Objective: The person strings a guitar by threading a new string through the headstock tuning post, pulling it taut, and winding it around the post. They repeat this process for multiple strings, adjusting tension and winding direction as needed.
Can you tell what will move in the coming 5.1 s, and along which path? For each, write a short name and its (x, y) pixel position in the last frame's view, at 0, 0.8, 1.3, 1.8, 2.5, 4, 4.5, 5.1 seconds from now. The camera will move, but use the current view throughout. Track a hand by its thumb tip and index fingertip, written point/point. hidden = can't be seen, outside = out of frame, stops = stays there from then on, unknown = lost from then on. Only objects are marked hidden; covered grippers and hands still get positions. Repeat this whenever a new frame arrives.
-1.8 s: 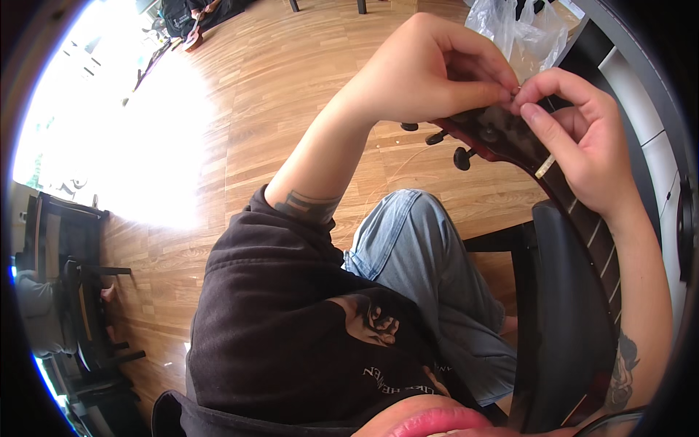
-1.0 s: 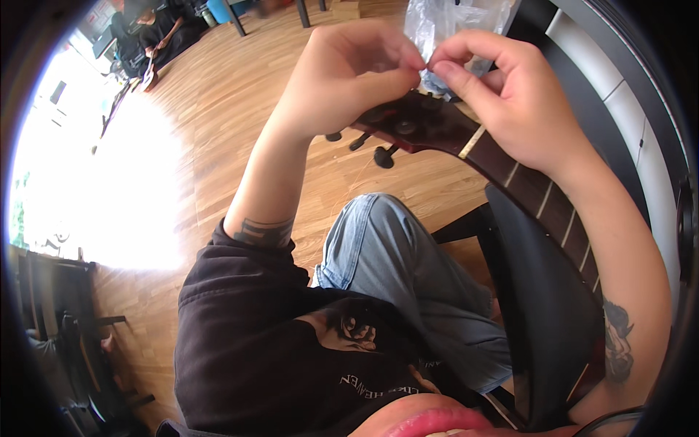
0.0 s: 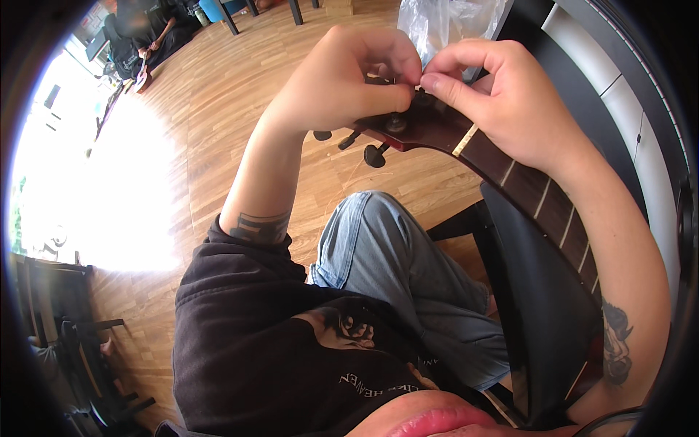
dark red acoustic guitar: (478, 151) (486, 148) (497, 169) stops
thin metal guitar string: (418, 86) (442, 81) (438, 93) (442, 90) (442, 89) (447, 94) (451, 99) (449, 105)
left hand: (404, 96)/(409, 83) (381, 55)/(387, 47) (413, 90)/(448, 94) (408, 84)/(435, 97) (410, 85)/(443, 94) (400, 98)/(444, 94) (382, 103)/(431, 93) (399, 95)/(445, 101)
right hand: (429, 81)/(432, 85) (445, 78)/(448, 86) (445, 81)/(443, 95) (443, 78)/(441, 89) (446, 78)/(445, 90) (451, 81)/(458, 102) (454, 91)/(480, 125) (454, 94)/(489, 126)

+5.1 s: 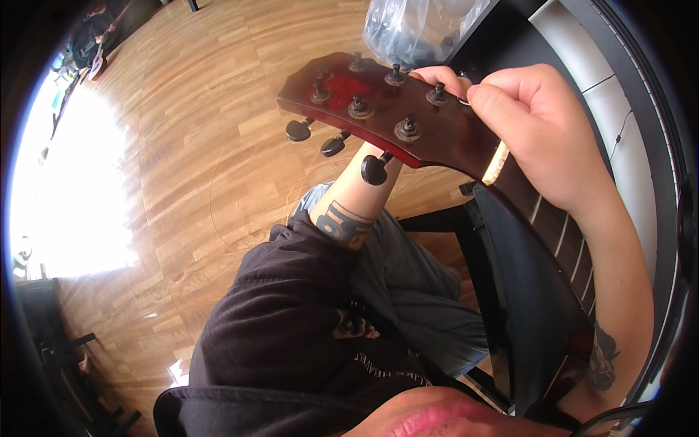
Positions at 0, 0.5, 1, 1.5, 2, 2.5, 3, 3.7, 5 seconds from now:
dark red acoustic guitar: (507, 176) (502, 172) (500, 166) (496, 163) (492, 162) (493, 164) (498, 170) (486, 166) (483, 172)
thin metal guitar string: (464, 103) (464, 101) (469, 91) (466, 83) (465, 86) (463, 85) (460, 88) (454, 91) (451, 93)
left hand: (392, 80)/(446, 91) (392, 78)/(437, 103) (376, 65)/(437, 78) (373, 62)/(422, 77) (400, 79)/(438, 77) (377, 62)/(423, 76) (369, 66)/(437, 77) (401, 71)/(440, 81) (384, 72)/(417, 68)
right hand: (472, 91)/(508, 135) (478, 93)/(514, 131) (480, 79)/(520, 123) (486, 73)/(528, 140) (489, 73)/(533, 143) (469, 72)/(522, 128) (468, 74)/(519, 133) (468, 73)/(501, 125) (463, 72)/(517, 127)

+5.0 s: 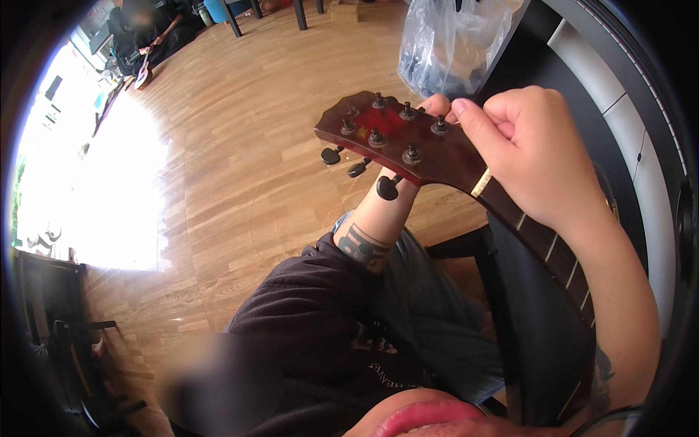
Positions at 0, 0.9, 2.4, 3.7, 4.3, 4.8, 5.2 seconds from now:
left hand: (408, 107)/(437, 102) (418, 104)/(452, 114) (419, 112)/(452, 112) (411, 107)/(457, 113) (398, 120)/(442, 115) (400, 107)/(445, 109) (419, 109)/(453, 107)
right hand: (462, 104)/(514, 149) (467, 107)/(505, 151) (465, 107)/(511, 149) (472, 109)/(517, 149) (474, 113)/(518, 145) (469, 109)/(519, 149) (469, 104)/(498, 151)

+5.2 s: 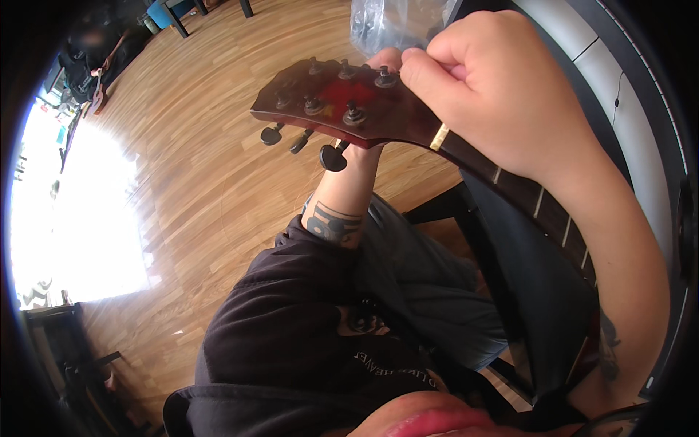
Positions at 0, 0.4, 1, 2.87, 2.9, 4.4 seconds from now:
dark red acoustic guitar: (453, 147) (449, 147) (438, 145) (468, 144) (469, 142) (479, 138)
thin metal guitar string: (399, 73) (396, 73) (399, 72) (397, 73) (397, 72) (419, 72)
left hand: (362, 70)/(401, 63) (364, 76)/(398, 61) (371, 73)/(400, 61) (368, 74)/(391, 67) (367, 73)/(391, 67) (355, 84)/(398, 73)
right hand: (410, 48)/(454, 96) (418, 55)/(460, 100) (432, 63)/(471, 107) (414, 56)/(475, 104) (414, 56)/(474, 103) (430, 67)/(484, 111)

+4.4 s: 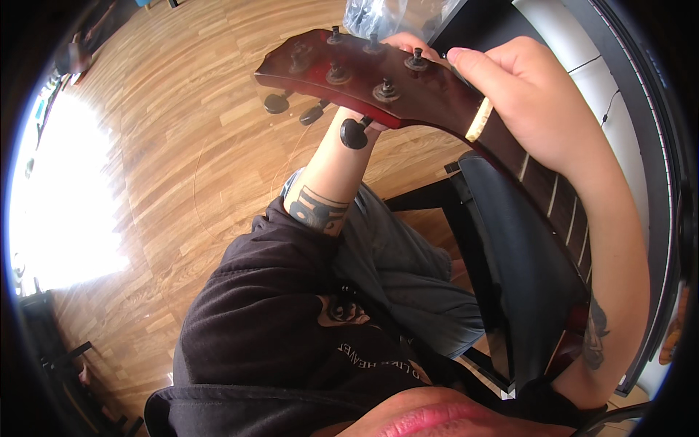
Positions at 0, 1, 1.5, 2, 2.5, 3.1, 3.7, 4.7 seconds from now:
dark red acoustic guitar: (490, 133) (492, 135) (486, 132) (478, 134) (470, 133) (469, 133) (460, 130) (464, 130)
left hand: (368, 61)/(413, 57) (384, 52)/(419, 51) (380, 50)/(404, 40) (390, 54)/(424, 54) (387, 47)/(423, 48) (385, 51)/(416, 45) (385, 47)/(427, 43) (383, 56)/(419, 50)

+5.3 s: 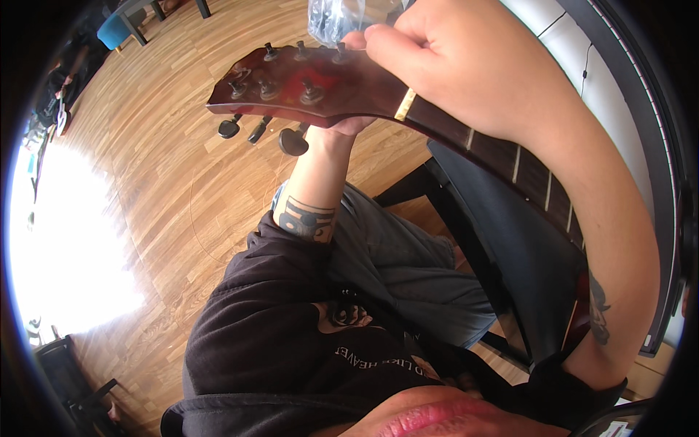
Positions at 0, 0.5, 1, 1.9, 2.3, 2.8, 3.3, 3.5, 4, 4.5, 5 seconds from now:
dark red acoustic guitar: (422, 114) (421, 116) (423, 115) (425, 114) (442, 128) (450, 135) (439, 123) (442, 123) (444, 122) (444, 120) (457, 121)
thin metal guitar string: (359, 50) (360, 49) (361, 50) (361, 51) (377, 59) (377, 54) (367, 50) (364, 51) (367, 50) (367, 49) (377, 50)
left hand: (344, 66)/(362, 55) (371, 99)/(380, 94) (382, 331)/(400, 345) (381, 369)/(377, 390) (212, 66)/(217, 55) (334, 45)/(378, 61) (319, 48)/(354, 45) (325, 53)/(358, 48) (349, 65)/(379, 52) (327, 54)/(357, 24) (303, 53)/(368, 7)
right hand: (382, 35)/(442, 84) (381, 35)/(437, 85) (381, 36)/(432, 73) (377, 35)/(447, 63) (390, 43)/(451, 75) (385, 37)/(442, 70) (378, 37)/(448, 65) (375, 36)/(446, 64) (377, 37)/(450, 63) (374, 36)/(442, 63) (387, 35)/(454, 61)

